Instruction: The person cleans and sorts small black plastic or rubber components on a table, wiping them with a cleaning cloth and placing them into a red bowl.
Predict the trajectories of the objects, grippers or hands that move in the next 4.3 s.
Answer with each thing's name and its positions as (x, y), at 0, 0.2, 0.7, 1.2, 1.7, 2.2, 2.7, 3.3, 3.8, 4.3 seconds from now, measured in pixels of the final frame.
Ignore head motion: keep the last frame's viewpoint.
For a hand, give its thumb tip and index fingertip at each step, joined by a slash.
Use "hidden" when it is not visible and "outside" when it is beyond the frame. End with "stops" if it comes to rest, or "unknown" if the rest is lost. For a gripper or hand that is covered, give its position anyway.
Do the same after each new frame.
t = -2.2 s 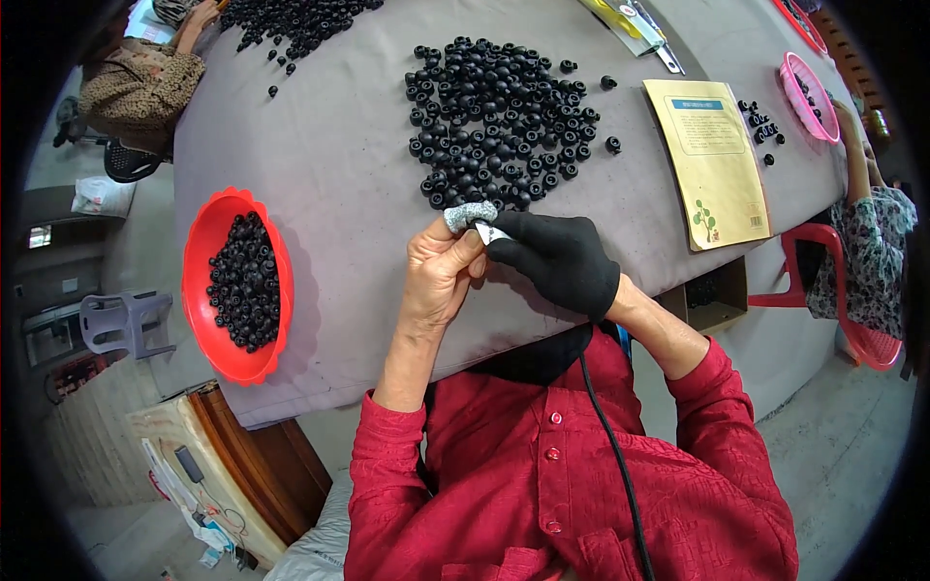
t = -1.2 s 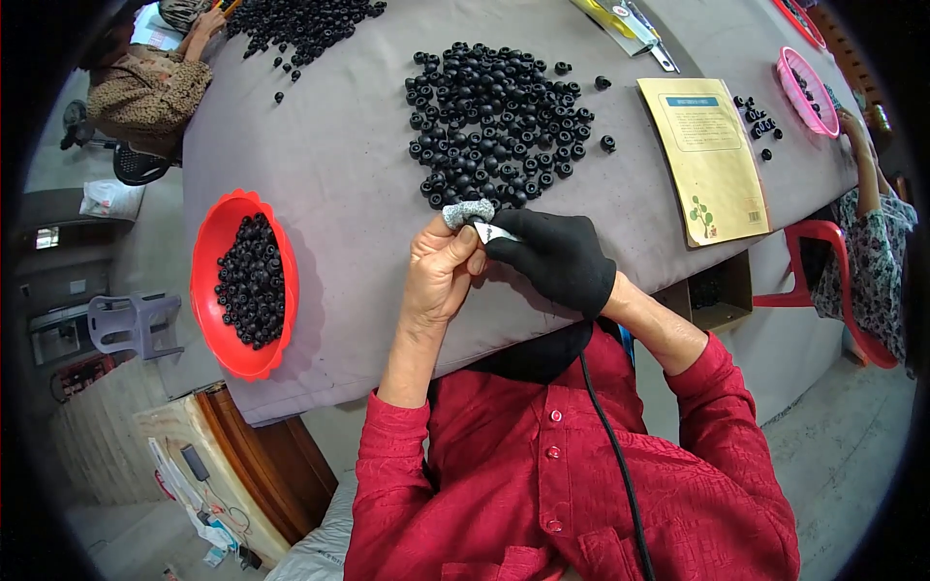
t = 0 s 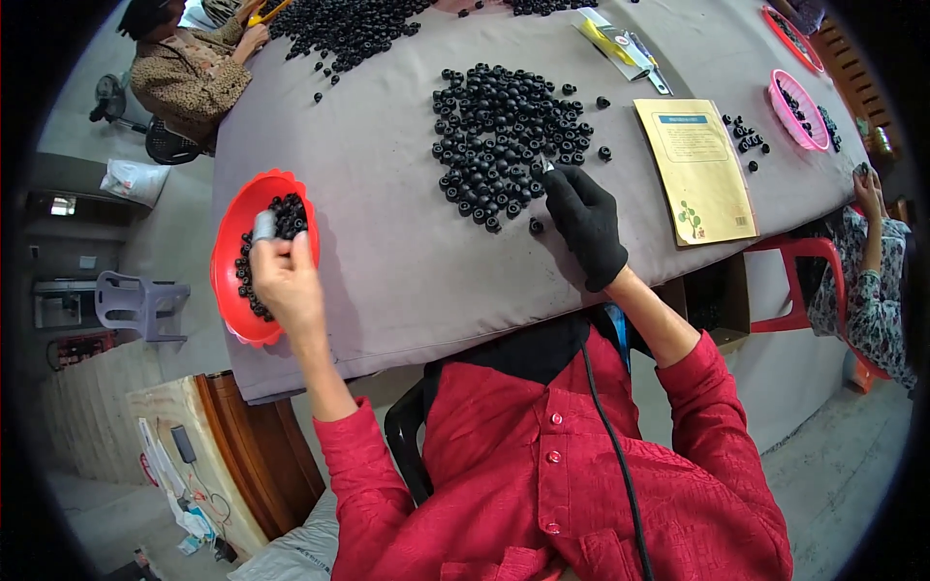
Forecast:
small silver blade: (546, 164) (550, 165) (547, 167) (531, 187) (518, 206) (506, 215) stops
small black round component: (536, 227) (536, 227) (530, 222) (522, 218) (490, 203) stops
left hand: (305, 234)/(294, 236) (461, 233)/(463, 224) (536, 232)/(538, 228) (524, 224)/(528, 217) (486, 205)/(496, 193) (489, 208)/(496, 191) (489, 209)/(496, 192) stops
right hand: (542, 217)/(540, 180) (545, 213)/(540, 177) (556, 216)/(541, 177) (527, 205)/(525, 188) (518, 241)/(508, 208) (513, 233)/(500, 208) (513, 235)/(499, 206) (512, 236)/(500, 207) (510, 235)/(498, 210) (516, 258)/(498, 214)

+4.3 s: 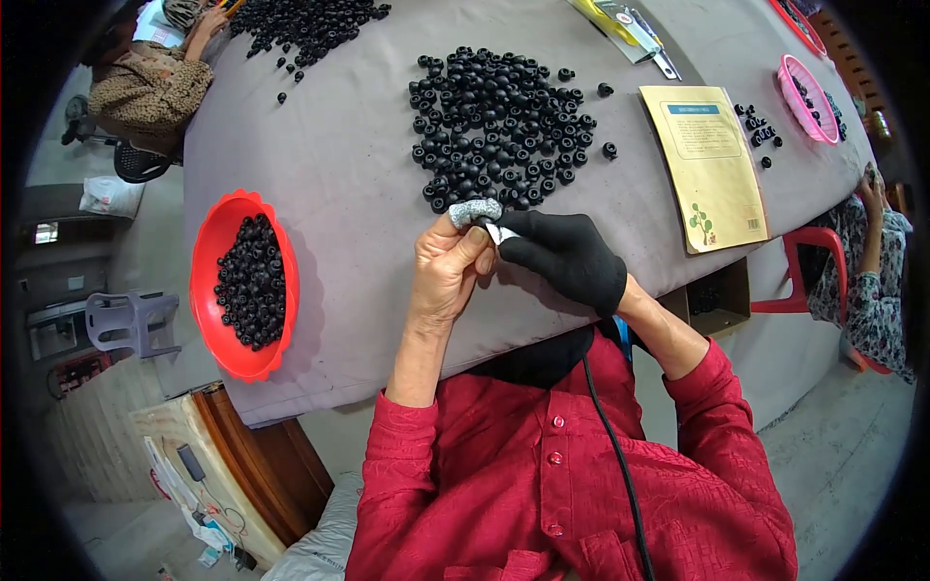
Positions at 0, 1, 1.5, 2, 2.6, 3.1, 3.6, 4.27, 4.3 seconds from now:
small silver blade: (500, 232) (498, 231) (523, 194) (537, 187) (526, 193) (522, 202) (524, 205) (502, 241) (500, 243)
small black round component: (482, 222) (480, 225) (367, 252) hidden hidden hidden hidden hidden hidden
small black round component: hidden hidden (498, 233) (498, 233) (499, 233) (500, 233) (506, 226) (476, 229) (476, 229)
left hand: (481, 226)/(489, 209) (483, 228)/(492, 210) (363, 261)/(356, 237) (341, 255)/(333, 245) (503, 234)/(488, 226) (500, 238)/(505, 233) (509, 232)/(504, 210) (475, 235)/(480, 216) (476, 236)/(480, 216)
right hand: (513, 275)/(491, 229) (510, 259)/(493, 226) (534, 234)/(517, 210) (533, 215)/(529, 192) (532, 249)/(521, 208) (525, 253)/(512, 221) (517, 243)/(509, 206) (509, 259)/(496, 227) (508, 263)/(494, 228)

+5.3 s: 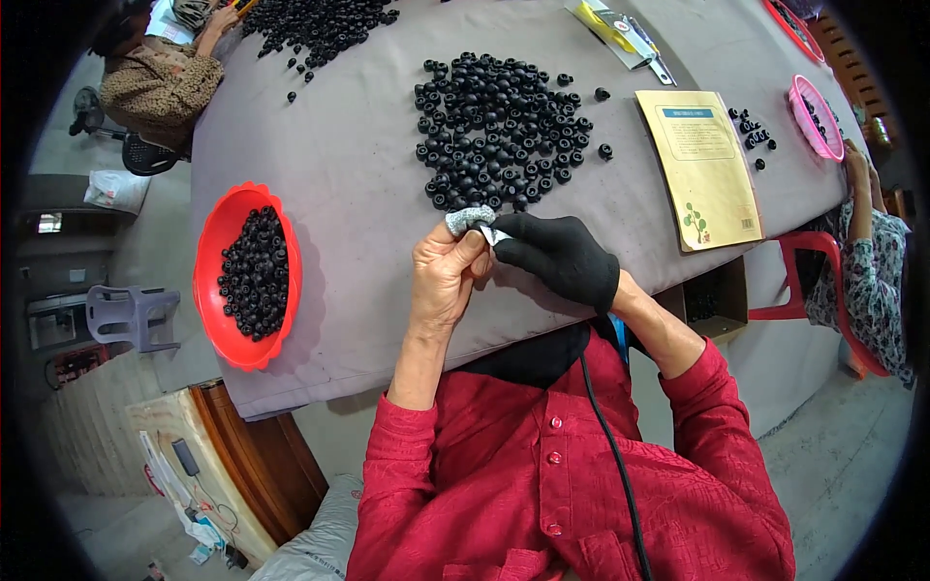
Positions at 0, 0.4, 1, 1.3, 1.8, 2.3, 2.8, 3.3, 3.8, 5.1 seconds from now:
small silver blade: (494, 235) (494, 236) (494, 239) (495, 242) (494, 242) (493, 237) (518, 195) (540, 179) (538, 188) (507, 229)
small black round component: hidden hidden hidden hidden hidden hidden hidden hidden (509, 212) (486, 215)
left hand: (476, 229)/(486, 219) (480, 232)/(489, 220) (485, 234)/(491, 221) (482, 231)/(489, 221) (478, 235)/(485, 221) (477, 238)/(487, 227) (271, 266)/(266, 249) (494, 238)/(485, 235) (517, 219)/(516, 216) (484, 219)/(490, 202)
right hand: (507, 276)/(488, 241) (506, 277)/(489, 247) (505, 277)/(489, 251) (509, 278)/(493, 253) (506, 262)/(499, 244) (507, 272)/(495, 245) (528, 252)/(516, 219) (536, 242)/(530, 197) (533, 245)/(522, 203) (507, 262)/(495, 229)

